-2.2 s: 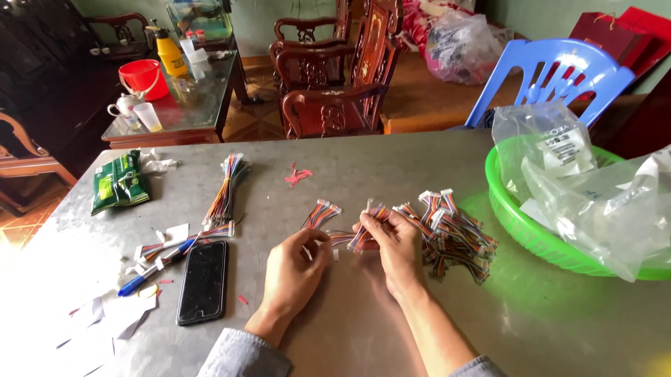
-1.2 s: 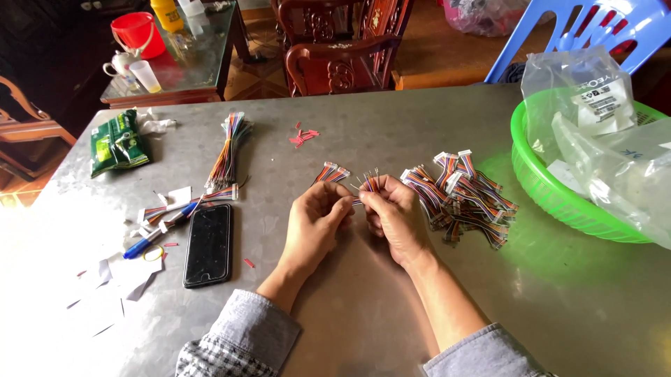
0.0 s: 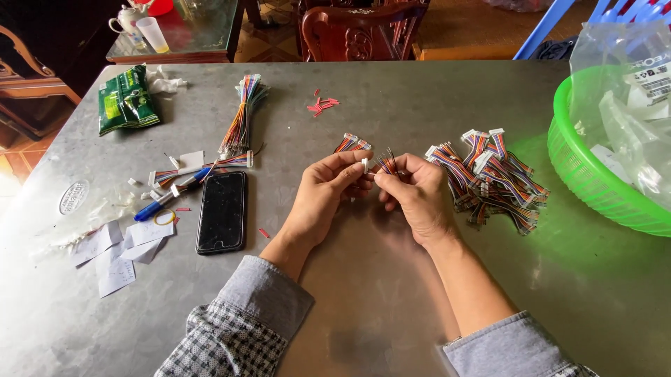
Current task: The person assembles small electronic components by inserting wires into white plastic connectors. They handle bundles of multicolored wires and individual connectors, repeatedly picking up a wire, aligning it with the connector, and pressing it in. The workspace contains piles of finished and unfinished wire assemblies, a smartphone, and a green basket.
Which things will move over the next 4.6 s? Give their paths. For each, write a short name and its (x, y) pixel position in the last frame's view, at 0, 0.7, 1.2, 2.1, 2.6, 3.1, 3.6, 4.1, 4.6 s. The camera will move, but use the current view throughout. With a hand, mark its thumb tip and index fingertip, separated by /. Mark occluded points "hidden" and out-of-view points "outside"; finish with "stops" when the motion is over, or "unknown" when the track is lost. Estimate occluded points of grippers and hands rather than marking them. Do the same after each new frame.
left hand: (361, 165)/(368, 155) (362, 166)/(368, 159) (369, 177)/(374, 159) (367, 177)/(375, 160) (369, 167)/(373, 165) (370, 179)/(375, 161) (371, 181)/(378, 160) (367, 172)/(374, 163) (372, 172)/(376, 165)

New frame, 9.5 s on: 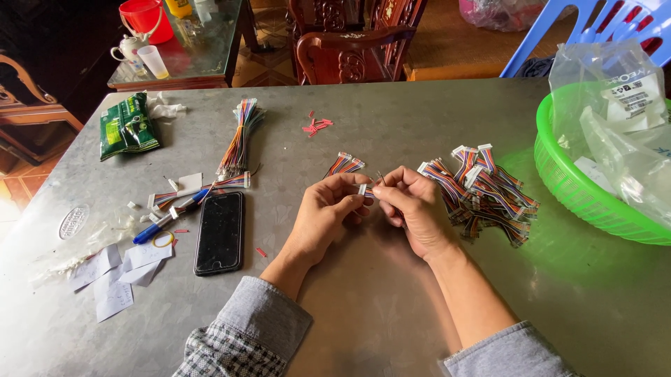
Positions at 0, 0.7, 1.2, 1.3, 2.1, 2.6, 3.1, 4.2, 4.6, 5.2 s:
multicolored wire bundle: (379, 186) (380, 188) (379, 187) (379, 188) (379, 189) (379, 188) (378, 187) (376, 191) (375, 192) (400, 183)
small white connector: (363, 190) (365, 191) (364, 190) (364, 191) (367, 191) (366, 189) (364, 189) (365, 190) (364, 190) (387, 177)
left hand: (360, 198)/(367, 181) (363, 198)/(370, 184) (362, 197)/(370, 183) (363, 197)/(371, 185) (364, 188)/(369, 188) (362, 195)/(370, 184) (361, 195)/(369, 183) (362, 196)/(370, 184) (361, 195)/(370, 182) (340, 173)/(335, 152)
right hand: (372, 190)/(380, 191) (374, 197)/(383, 198) (372, 199)/(380, 200) (370, 197)/(376, 198) (370, 195)/(376, 196) (374, 197)/(381, 197) (374, 198)/(381, 198) (374, 200)/(381, 203) (376, 204)/(381, 205) (393, 185)/(400, 185)

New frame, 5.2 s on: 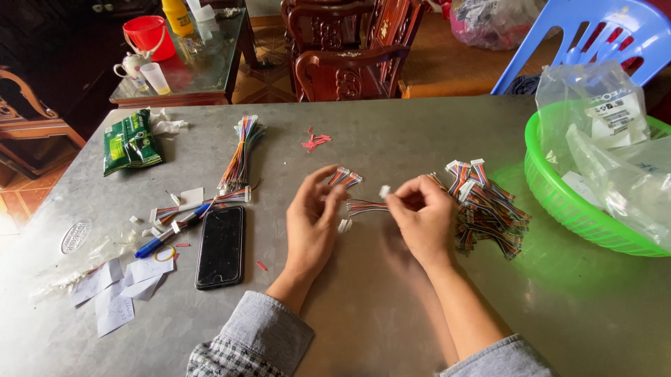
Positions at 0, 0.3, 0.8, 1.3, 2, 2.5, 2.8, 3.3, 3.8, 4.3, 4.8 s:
multicolored wire bundle: (397, 196) (418, 197) (435, 191) stops
small white connector: (385, 192) (410, 190) (421, 183) stops
multicolored wire bundle: (367, 206) (367, 206) (380, 190) (364, 200) (365, 207) (386, 188) (382, 188) (386, 197) (383, 192) (395, 196) (389, 187)
small white connector: (345, 225) (345, 225) (345, 225) (345, 225) (345, 225) (345, 225) (345, 225) (345, 225) (345, 225) (345, 225) (368, 218)
left hand: (340, 186)/(335, 166) (313, 204)/(311, 173) (326, 191)/(335, 195) (328, 193)/(340, 203) (328, 203)/(341, 198) (366, 213)/(370, 206) (362, 208)/(370, 221) (371, 220)/(377, 232) (366, 215)/(373, 220) (358, 225)/(361, 215) (365, 229)/(360, 217)
right hand: (390, 197)/(397, 197) (405, 193)/(407, 183) (388, 195)/(390, 197) (360, 213)/(362, 207) (360, 212)/(358, 209) (377, 189)/(381, 200) (371, 189)/(373, 199) (370, 194)/(376, 208) (367, 192)/(369, 199) (382, 187)/(385, 193) (379, 195)/(381, 195)

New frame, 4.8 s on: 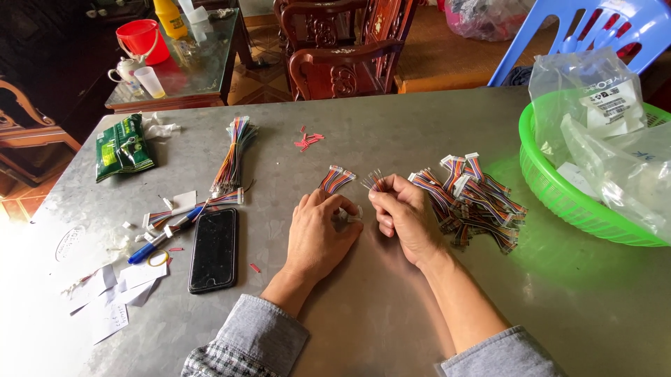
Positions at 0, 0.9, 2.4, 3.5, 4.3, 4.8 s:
multicolored wire bundle: (379, 185) (379, 186) (369, 194) stops
small white connector: (353, 218) (353, 212) (340, 196) (345, 200) stops
left hand: (357, 228)/(352, 216) (356, 210)/(353, 206) (348, 197)/(353, 186) (352, 197)/(356, 198) (353, 208)/(358, 188) (351, 209)/(358, 190)
right hand: (370, 193)/(372, 194) (367, 199)/(372, 197) (360, 207)/(363, 205) stops

